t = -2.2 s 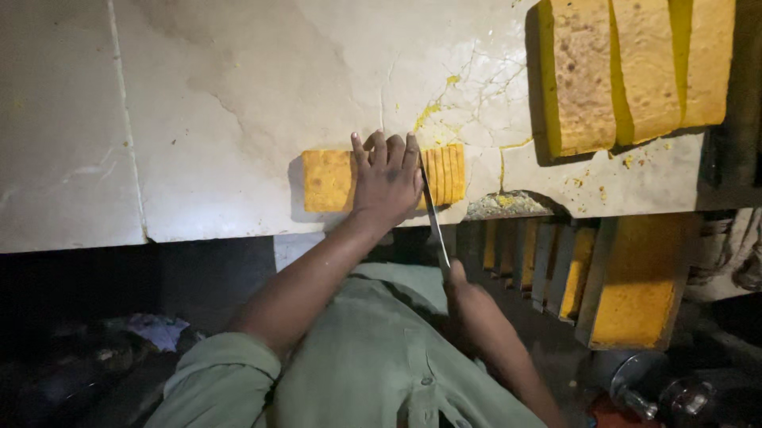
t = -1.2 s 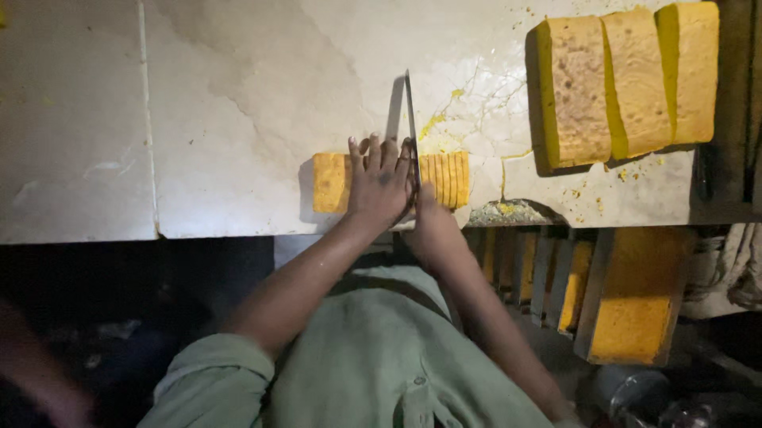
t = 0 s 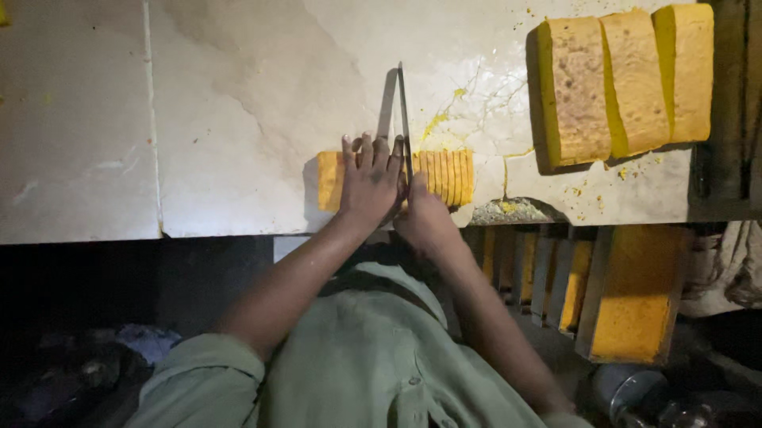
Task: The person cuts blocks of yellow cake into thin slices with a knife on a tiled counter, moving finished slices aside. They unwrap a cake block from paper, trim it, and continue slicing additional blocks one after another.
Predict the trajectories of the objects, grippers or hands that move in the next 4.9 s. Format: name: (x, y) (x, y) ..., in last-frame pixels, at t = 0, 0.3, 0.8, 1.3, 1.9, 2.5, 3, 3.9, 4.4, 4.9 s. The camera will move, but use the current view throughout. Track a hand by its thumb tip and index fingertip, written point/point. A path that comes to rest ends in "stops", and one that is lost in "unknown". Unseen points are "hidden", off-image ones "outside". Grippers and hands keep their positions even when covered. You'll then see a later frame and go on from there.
long knife: (406, 133) (414, 215) (417, 230) (400, 165) (393, 154) (388, 148) (385, 143) (379, 177) (372, 130) (375, 152)
left hand: (400, 176)/(395, 138) (403, 179)/(395, 141) (399, 180)/(391, 141) (392, 176)/(385, 140) (387, 173)/(380, 135) (383, 173)/(374, 136) (378, 169)/(368, 131) (373, 177)/(367, 137) (367, 178)/(361, 138) (365, 178)/(357, 138)
right hand: (406, 227)/(421, 202) (422, 291)/(429, 253) (398, 299)/(425, 265) (399, 255)/(415, 212) (400, 241)/(415, 211) (392, 241)/(408, 203) (378, 227)/(396, 200) (389, 257)/(397, 227) (374, 234)/(392, 190) (378, 245)/(391, 217)

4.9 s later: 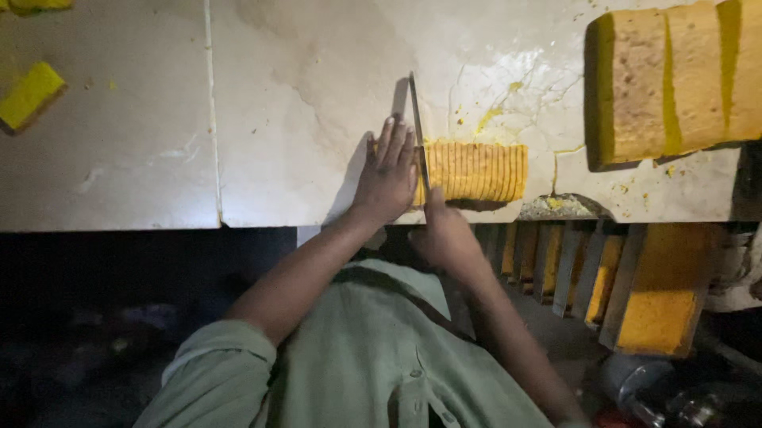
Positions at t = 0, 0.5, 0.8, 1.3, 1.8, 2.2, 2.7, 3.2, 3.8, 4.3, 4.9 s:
long knife: (420, 143) (416, 197) (411, 133) (410, 129) (409, 172) (416, 214) (393, 125) (398, 140) (392, 169) (396, 135) (552, 161)
yellow cake end piece: hidden hidden hidden hidden hidden hidden hidden hidden hidden (378, 171) (300, 91)
left hand: (416, 169)/(410, 129) (411, 172)/(406, 129) (407, 164)/(402, 126) (402, 164)/(398, 122) (400, 169)/(394, 126) (395, 166)/(391, 125) (389, 163)/(385, 121) (387, 165)/(378, 125) (380, 164)/(372, 125) (364, 160)/(351, 127) (336, 89)/(304, 62)
right hand: (420, 236)/(433, 208) (429, 245)/(426, 239) (410, 229)/(423, 193) (408, 224)/(425, 184) (413, 244)/(424, 237) (417, 261)/(423, 249) (389, 227)/(406, 194) (395, 227)/(408, 202) (386, 255)/(402, 238) (386, 230)/(401, 211) (521, 233)/(544, 212)

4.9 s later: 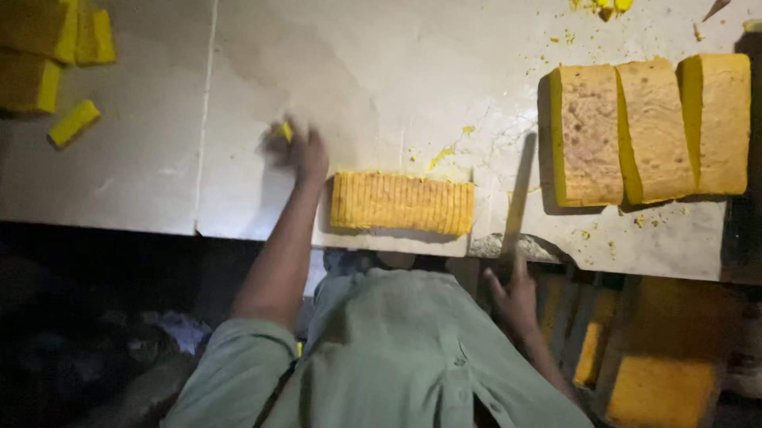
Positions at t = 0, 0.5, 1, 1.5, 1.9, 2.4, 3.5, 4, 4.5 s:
long knife: (518, 204) (446, 144) outside (341, 116) (680, 174) (635, 226) (490, 197) (445, 186) (422, 62)
yellow cake block: (402, 203) (371, 195) (211, 20) outside stops
yellow cake block with brown spots: (587, 136) (587, 136) (587, 136) (587, 136) (587, 136) (587, 136) (391, 154) (387, 135) (393, 146)
left hand: (316, 130)/(291, 107) (346, 234)/(322, 185) (181, 58)/(159, 12) (266, 165)/(242, 131) (414, 248)/(402, 208) (516, 194)/(539, 173) (393, 238)/(376, 179) (375, 206)/(374, 151) (414, 102)/(416, 72)
right hand: (486, 273)/(511, 254) (442, 212)/(449, 201) (271, 36)/(271, 17) (392, 148)/(388, 138) (595, 239)/(597, 244) (582, 278)/(582, 281) (487, 254)/(482, 256) (440, 247)/(447, 231) (397, 130)/(425, 119)

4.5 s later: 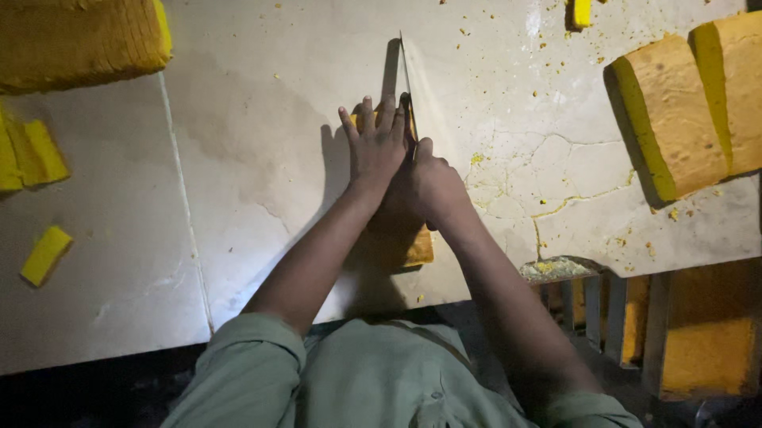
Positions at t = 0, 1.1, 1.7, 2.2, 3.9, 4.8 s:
long knife: (410, 101) (411, 137) (420, 207) (430, 245) (576, 91) (508, 223)
yellow cake block with brown spots: (393, 188) (383, 181) (385, 186) (386, 186) hidden (411, 229)
long yellow cake trimming: hidden (413, 158) (413, 158) (413, 158) (557, 42) hidden
left hand: (404, 133)/(399, 101) (404, 185)/(404, 146) (409, 225)/(407, 189) (409, 224)/(408, 188) unknown
right hand: (398, 180)/(425, 160) (417, 214)/(429, 197) (421, 254)/(435, 240) (434, 295)/(443, 274) (563, 155)/(568, 159) (520, 290)/(526, 281)

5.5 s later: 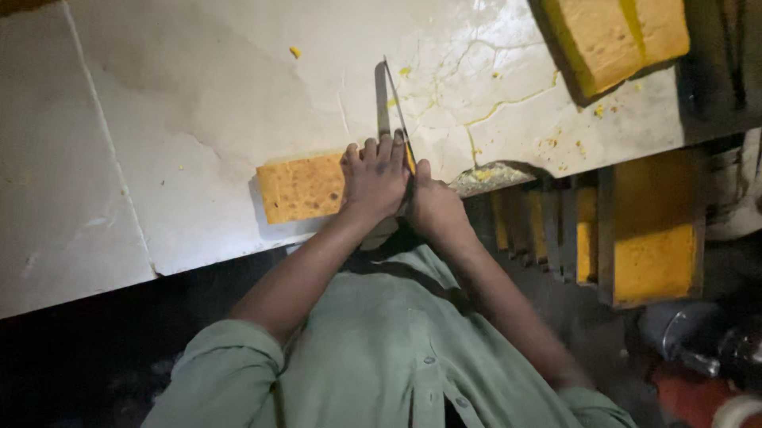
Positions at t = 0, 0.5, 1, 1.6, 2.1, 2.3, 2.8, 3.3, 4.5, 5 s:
long knife: (400, 119) (409, 159) (438, 175) (324, 16) (209, 11) outside outside (430, 162) (403, 184) (414, 208)
thin yellow cake end slice: (411, 157) (416, 153) (406, 58) outside outside hidden hidden hidden hidden hidden
left hand: (405, 171)/(396, 133) (410, 185)/(404, 154) (350, 242)/(346, 242) (314, 327)/(318, 319) (284, 271)/(292, 275) (279, 272)/(286, 280) (269, 210)/(274, 210) (367, 206)/(337, 139) (392, 171)/(379, 135) (387, 171)/(372, 135)
right hand: (420, 200)/(428, 184) (425, 236)/(432, 220) (467, 232)/(473, 210) (385, 53)/(380, 50) (291, 11)/(277, 2) outside (487, 26)/(491, 26) (445, 221)/(445, 208) (424, 262)/(429, 223) (432, 280)/(437, 235)

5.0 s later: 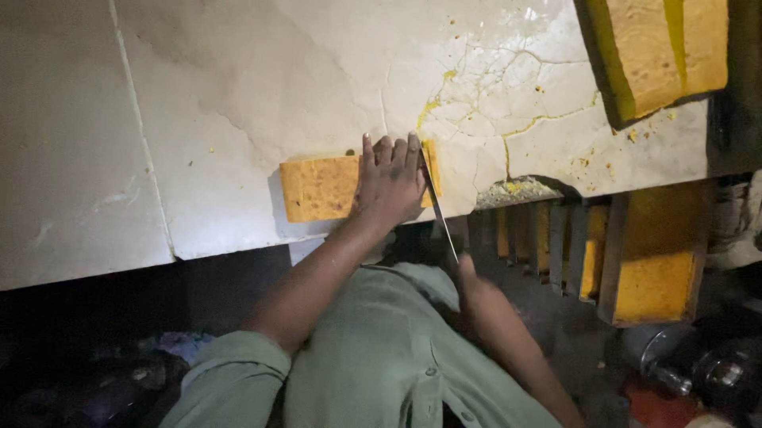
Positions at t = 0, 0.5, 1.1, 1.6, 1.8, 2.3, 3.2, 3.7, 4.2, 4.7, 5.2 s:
long knife: (441, 214) (411, 126) (407, 121) (411, 159) (400, 123) (406, 145) (405, 192) (383, 127) (393, 147) (394, 189) (405, 220)
left hand: (420, 175)/(409, 136) (413, 169)/(402, 132) (410, 171)/(398, 129) (407, 172)/(396, 134) (402, 169)/(390, 129) (401, 170)/(388, 132) (392, 174)/(380, 134) (386, 169)/(372, 130) (385, 170)/(370, 130) (381, 176)/(366, 135) (375, 177)/(363, 136)
right hand: (452, 288)/(460, 243) (416, 229)/(436, 190) (415, 220)/(428, 185) (427, 247)/(437, 212) (411, 225)/(428, 190) (410, 234)/(424, 208) (410, 256)/(425, 241) (390, 223)/(408, 192) (401, 234)/(412, 203) (410, 260)/(419, 239) (414, 266)/(414, 268)

